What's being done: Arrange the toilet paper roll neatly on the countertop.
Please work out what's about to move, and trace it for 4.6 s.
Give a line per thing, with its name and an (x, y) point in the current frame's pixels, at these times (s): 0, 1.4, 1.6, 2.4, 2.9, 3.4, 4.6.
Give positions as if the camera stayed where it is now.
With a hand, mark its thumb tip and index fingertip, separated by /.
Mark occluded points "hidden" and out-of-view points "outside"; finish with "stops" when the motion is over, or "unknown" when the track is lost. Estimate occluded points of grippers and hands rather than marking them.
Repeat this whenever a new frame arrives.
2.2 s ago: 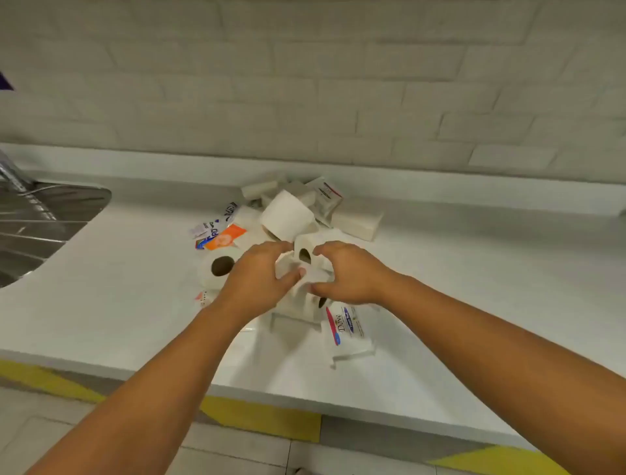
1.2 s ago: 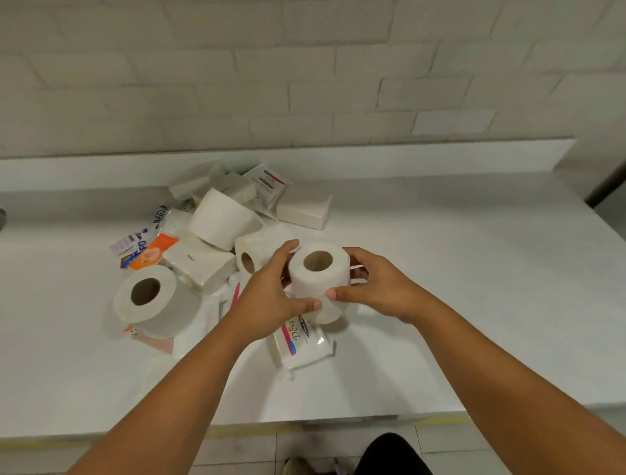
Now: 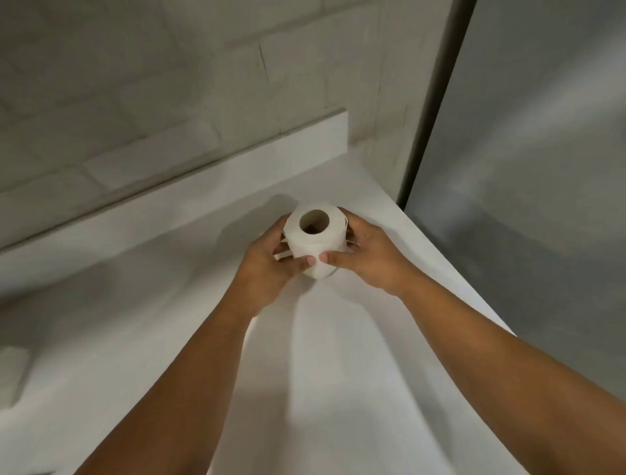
white toilet paper roll: (315, 236) (327, 156) stops
white toilet paper roll: outside outside outside outside outside outside (204, 336)
left hand: (316, 260)/(306, 217) (331, 169)/(310, 146) (318, 168)/(293, 145) (15, 414)/outside outside outside (156, 423)/(141, 353)
right hand: (319, 255)/(326, 212) (332, 167)/(340, 135) (336, 162)/(354, 126) (13, 401)/(16, 358) outside outside (168, 406)/(171, 340)

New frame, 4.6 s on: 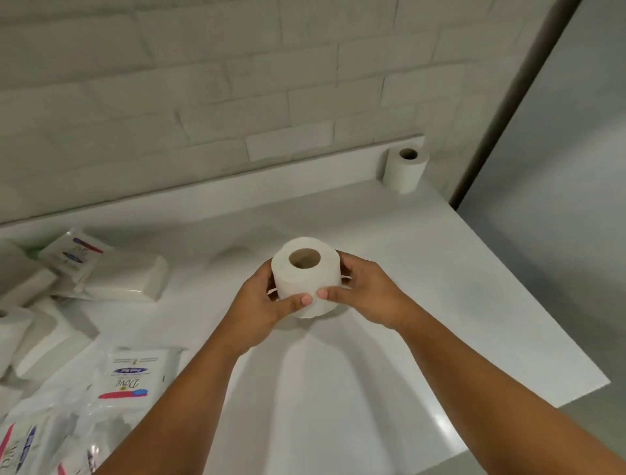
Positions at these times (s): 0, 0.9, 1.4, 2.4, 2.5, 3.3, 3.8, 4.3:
white toilet paper roll: (306, 275) (429, 208) (423, 187) (421, 192) stops
white toilet paper roll: (10, 335) (10, 335) (10, 335) (10, 335) (10, 335) (10, 335) (8, 330) (21, 313)
left hand: (312, 298)/(299, 257) (437, 222)/(424, 193) (434, 200)/(413, 175) (401, 194)/(378, 164) (378, 203)/(358, 174) (60, 332)/(39, 305) outside outside
right hand: (318, 291)/(317, 254) (442, 216)/(442, 195) (437, 195)/(438, 175) (411, 195)/(412, 162) (389, 201)/(386, 170) (98, 324)/(82, 292) outside outside

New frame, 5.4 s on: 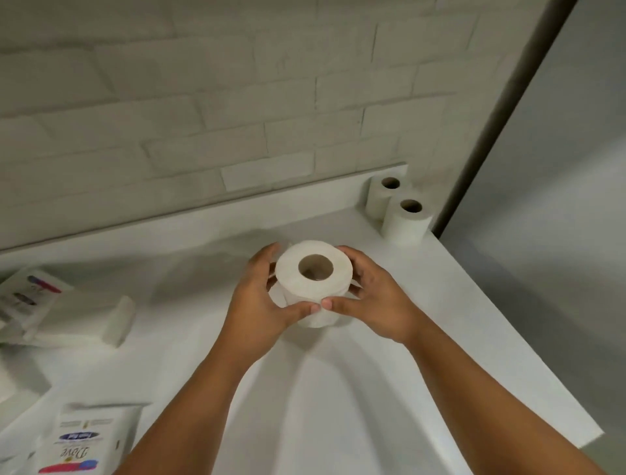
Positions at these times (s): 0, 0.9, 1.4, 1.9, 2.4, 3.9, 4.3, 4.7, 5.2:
white toilet paper roll: (314, 281) (415, 158) (405, 155) (404, 160) (399, 160) (395, 164) stops
left hand: (321, 307)/(287, 245) (428, 173)/(403, 142) (417, 168)/(394, 138) (420, 175)/(391, 145) (418, 180)/(388, 150) (394, 186)/(373, 152) (289, 269)/(277, 235) outside outside
right hand: (322, 302)/(328, 253) (421, 165)/(425, 140) (417, 159)/(419, 141) (418, 166)/(415, 148) (416, 166)/(412, 147) (419, 178)/(422, 149) (307, 254)/(299, 225) (22, 425)/(9, 380) outside

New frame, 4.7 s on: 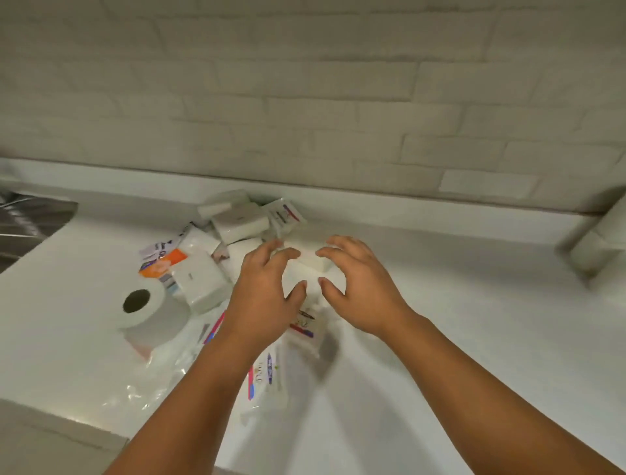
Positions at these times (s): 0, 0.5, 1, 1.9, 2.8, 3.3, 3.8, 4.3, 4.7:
white toilet paper roll: (150, 311) (113, 311) (114, 304) (413, 283) outside outside outside stops
left hand: (304, 284)/(298, 253) (142, 332)/(118, 292) (142, 323)/(112, 284) (407, 313)/(414, 251) outside outside outside stops
right hand: (322, 278)/(319, 250) (156, 323)/(151, 288) (131, 329)/(131, 281) (415, 307)/(421, 255) outside outside outside outside outside

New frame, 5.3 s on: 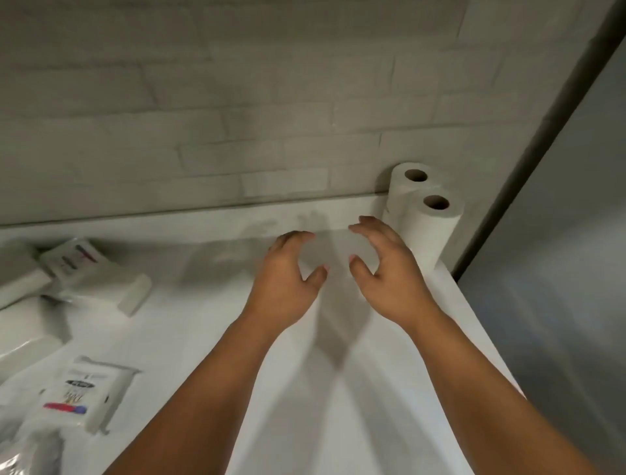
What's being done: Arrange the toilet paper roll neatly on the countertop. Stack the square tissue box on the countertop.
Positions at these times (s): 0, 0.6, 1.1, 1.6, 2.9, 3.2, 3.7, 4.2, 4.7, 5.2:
white square tissue pack: outside outside outside outside (210, 340) (268, 337) (325, 284) (340, 245) (343, 233) (341, 233)
left hand: (326, 266)/(314, 235) (58, 341)/(56, 317) outside outside (182, 358)/(184, 333) (240, 363)/(241, 331) (307, 304)/(306, 282) (325, 260)/(323, 244) (329, 249)/(328, 234) (316, 250)/(307, 227)
right hand: (352, 258)/(349, 227) (103, 336)/(103, 304) outside outside (201, 371)/(210, 335) (286, 360)/(288, 332) (352, 297)/(355, 283) (365, 265)/(362, 248) (364, 254)/(364, 237) (335, 257)/(347, 231)

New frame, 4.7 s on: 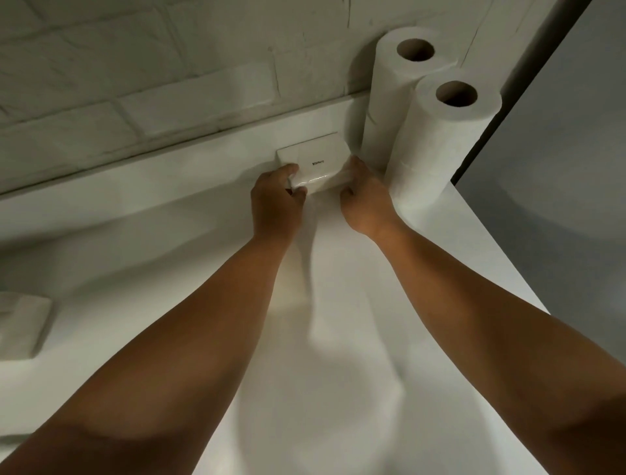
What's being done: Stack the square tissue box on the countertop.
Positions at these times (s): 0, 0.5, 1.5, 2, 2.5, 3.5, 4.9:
white square tissue pack: (22, 325) (22, 325) (14, 316) (32, 319) (114, 314) (328, 222) (331, 201)
left hand: (301, 192)/(295, 170) (283, 201)/(263, 168) outside outside (38, 355)/(31, 333) (315, 247)/(298, 223) (332, 210)/(290, 179)
right hand: (352, 191)/(348, 165) (313, 206)/(324, 163) outside/(25, 312) outside/(19, 334) (94, 355)/(109, 315) (356, 235)/(356, 215) (356, 187)/(358, 150)

